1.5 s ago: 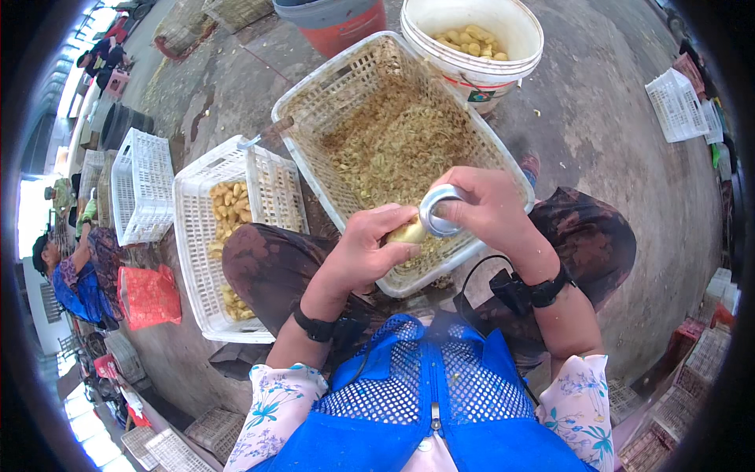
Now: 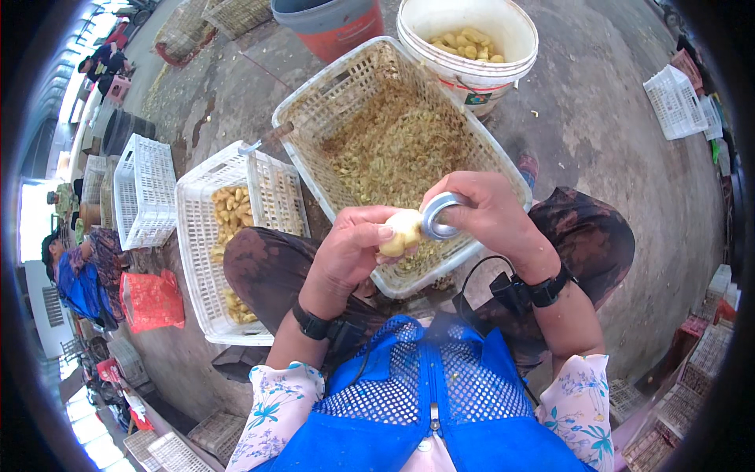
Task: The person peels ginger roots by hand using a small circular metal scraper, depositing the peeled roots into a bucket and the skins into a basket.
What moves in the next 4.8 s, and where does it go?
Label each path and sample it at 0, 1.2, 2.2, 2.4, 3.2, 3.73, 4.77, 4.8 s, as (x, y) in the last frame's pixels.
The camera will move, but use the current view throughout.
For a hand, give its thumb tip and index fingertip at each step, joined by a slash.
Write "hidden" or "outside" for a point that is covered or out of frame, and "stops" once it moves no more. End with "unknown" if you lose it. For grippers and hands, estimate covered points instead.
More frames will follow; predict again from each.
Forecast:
round metal scraper: (445, 216) (433, 213) (425, 205) (427, 206) (443, 192) (434, 211) (431, 207) (433, 205)
small pale ginger piece: (401, 231) (404, 214) (396, 207) (399, 216) (400, 206) (401, 218) stops
left hand: (385, 229)/(414, 216) (401, 214)/(412, 186) (378, 187)/(409, 188) (392, 199)/(416, 202) (388, 202)/(413, 189) (414, 239)/(412, 193) (395, 216)/(416, 193) (393, 215)/(416, 194)
right hand: (438, 215)/(433, 205) (426, 202)/(424, 193) (422, 199)/(419, 186) (421, 199)/(419, 189) (433, 191)/(434, 182) (428, 210)/(425, 198) (426, 200)/(424, 191) (428, 199)/(425, 190)

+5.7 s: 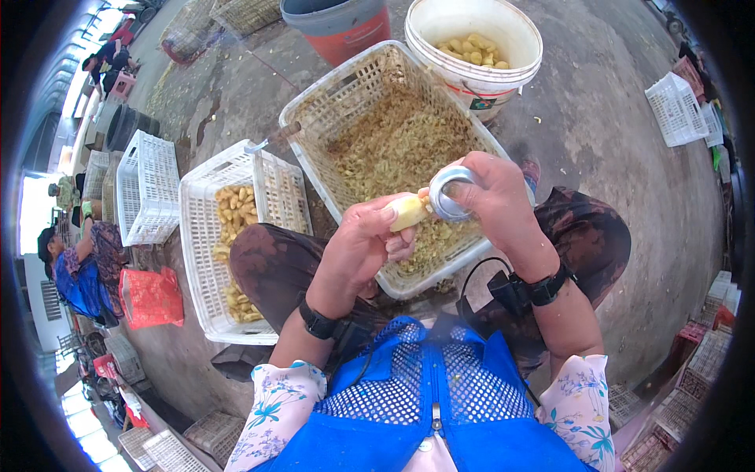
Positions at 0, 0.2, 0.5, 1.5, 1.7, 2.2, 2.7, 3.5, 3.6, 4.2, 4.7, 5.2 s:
round metal scraper: (454, 192) (446, 197) (439, 205) (446, 205) (439, 212) (452, 195) (452, 201) (440, 199) (429, 209) (436, 201) (457, 188) (453, 178)
left hand: (391, 209)/(420, 197) (390, 207)/(417, 187) (400, 214)/(418, 194) (407, 233)/(407, 196) (408, 235)/(407, 197) (392, 215)/(413, 202) (393, 217)/(416, 208) (377, 189)/(413, 205) (380, 189)/(414, 205) (386, 192)/(413, 206) (392, 197)/(409, 210) (394, 198)/(410, 212)
right hand: (445, 187)/(442, 183) (441, 189)/(440, 181) (435, 199)/(434, 190) (438, 201)/(432, 192) (431, 206)/(428, 196) (448, 195)/(445, 188) (442, 197)/(443, 191) (436, 195)/(440, 189) (427, 200)/(429, 192) (433, 193)/(435, 186) (446, 182)/(448, 179) (445, 179)/(446, 169)

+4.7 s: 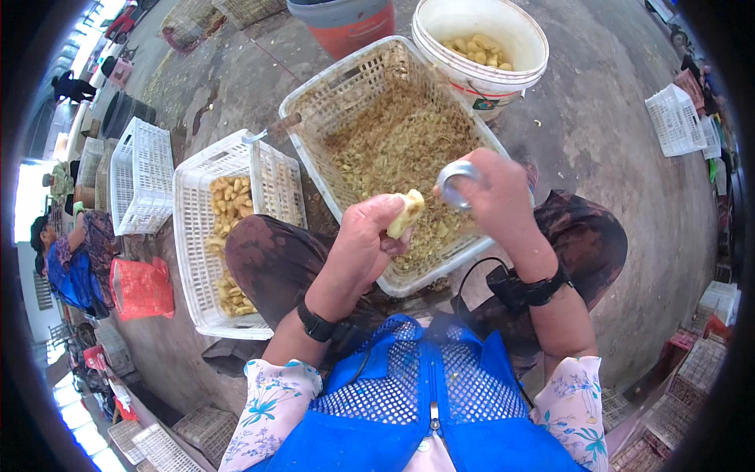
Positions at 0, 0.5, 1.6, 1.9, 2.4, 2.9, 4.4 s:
round metal scraper: (460, 185) (456, 176) (451, 182) (432, 197) (433, 196) (430, 187) (439, 192)
small pale ginger piece: (405, 214) (407, 217) (403, 199) (405, 206) (405, 207) (399, 193) (401, 205)
left hand: (394, 192)/(411, 206) (395, 193)/(411, 208) (388, 182)/(406, 191) (396, 188)/(412, 190) (400, 190)/(414, 186) (403, 191)/(411, 188) (410, 216)/(412, 192)
right hand: (450, 180)/(452, 176) (448, 176)/(449, 166) (443, 179)/(440, 171) (429, 189)/(425, 178) (427, 187)/(436, 188) (430, 174)/(436, 173) (435, 187)/(438, 182)

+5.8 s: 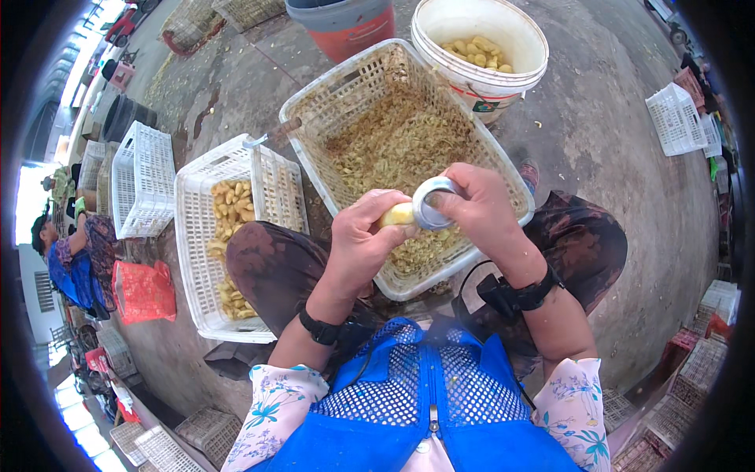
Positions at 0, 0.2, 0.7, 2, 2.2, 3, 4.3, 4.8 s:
round metal scraper: (436, 203) (440, 202) (463, 183) (442, 198) (436, 204) (437, 197) (456, 180) (473, 186)
small pale ginger piece: (398, 216) (403, 213) (401, 217) (401, 211) (399, 218) (402, 214) (404, 216) (426, 194)
left hand: (408, 229)/(409, 201) (408, 223)/(406, 196) (411, 231)/(408, 213) (413, 223)/(412, 202) (413, 227)/(408, 201) (412, 225)/(417, 196) (388, 189)/(420, 213) (417, 168)/(435, 182)
right hand: (429, 195)/(439, 197) (435, 196)/(437, 191) (453, 178)/(459, 177) (436, 191)/(441, 185) (433, 197)/(438, 193) (433, 191)/(436, 186) (448, 178)/(450, 176) (475, 176)/(478, 173)

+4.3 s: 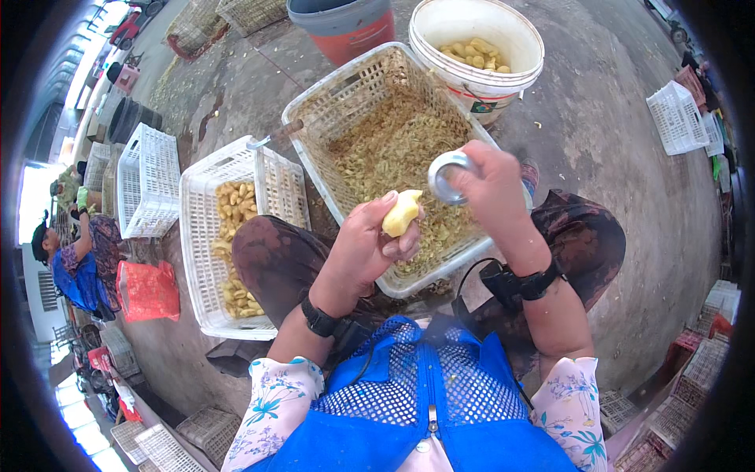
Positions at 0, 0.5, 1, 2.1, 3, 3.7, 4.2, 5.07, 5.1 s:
round metal scraper: (452, 177) (468, 183) (474, 192) (462, 207) hidden (389, 189) (420, 170) (430, 184) (424, 192)
small pale ginger piece: (401, 212) (423, 192) hidden hidden hidden hidden hidden hidden hidden
large branched ginger root: hidden hidden hidden hidden (264, 203) (223, 217) (372, 196) (378, 218) (379, 219)
left hand: (386, 187)/(416, 210) (414, 166)/(431, 180) (353, 64)/(365, 65) (274, 222)/(269, 212) (279, 214)/(265, 200) (216, 237)/(232, 208) (375, 223)/(391, 178) (389, 219)/(381, 185) (387, 219)/(381, 186)
right hand: (443, 176)/(446, 173) (469, 173)/(472, 170) (474, 184)/(472, 177) (461, 206)/(456, 201) (449, 231)/(448, 225) (388, 186)/(380, 179) (412, 160)/(406, 146) (429, 178)/(424, 169) (423, 184)/(416, 173)

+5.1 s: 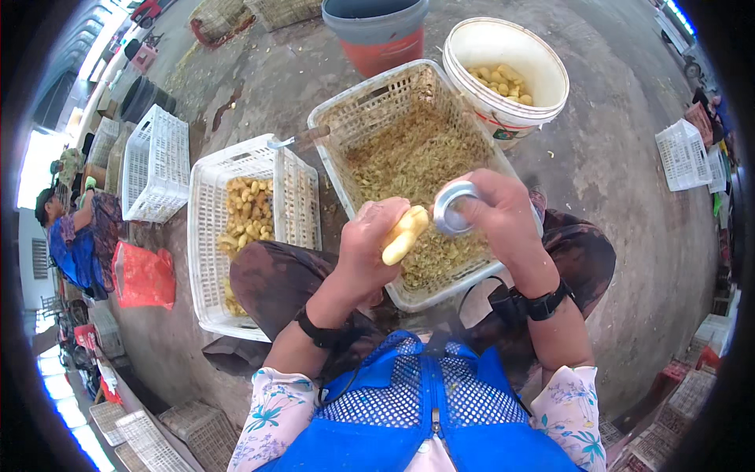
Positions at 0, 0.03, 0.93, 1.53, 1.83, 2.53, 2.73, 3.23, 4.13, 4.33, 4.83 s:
round metal scraper: (457, 208) (451, 214) (467, 206) (455, 209) (434, 219) (459, 227) (452, 241) (477, 208) (462, 217) (473, 215) (474, 213)
large branched ginger root: (403, 235) (404, 236) (399, 250) (394, 224) (396, 230) (419, 252) (422, 263) (416, 249) (418, 246) (419, 244) (436, 243)
left hand: (413, 236)/(411, 204) (411, 236)/(411, 205) (416, 259)/(414, 224) (412, 248)/(417, 214) (425, 245)/(426, 225) (427, 250)/(432, 220) (428, 253)/(433, 222) (422, 252)/(427, 225) (431, 256)/(433, 234) (433, 259)/(437, 231) (427, 258)/(438, 218)
right hand: (457, 202)/(452, 192) (452, 207)/(446, 196) (462, 199)/(469, 203) (453, 205)/(456, 201) (439, 207)/(447, 206) (454, 219)/(453, 215) (455, 228)/(451, 219) (465, 210)/(464, 206) (464, 212)/(463, 205) (473, 210)/(470, 200) (472, 205)/(473, 202)

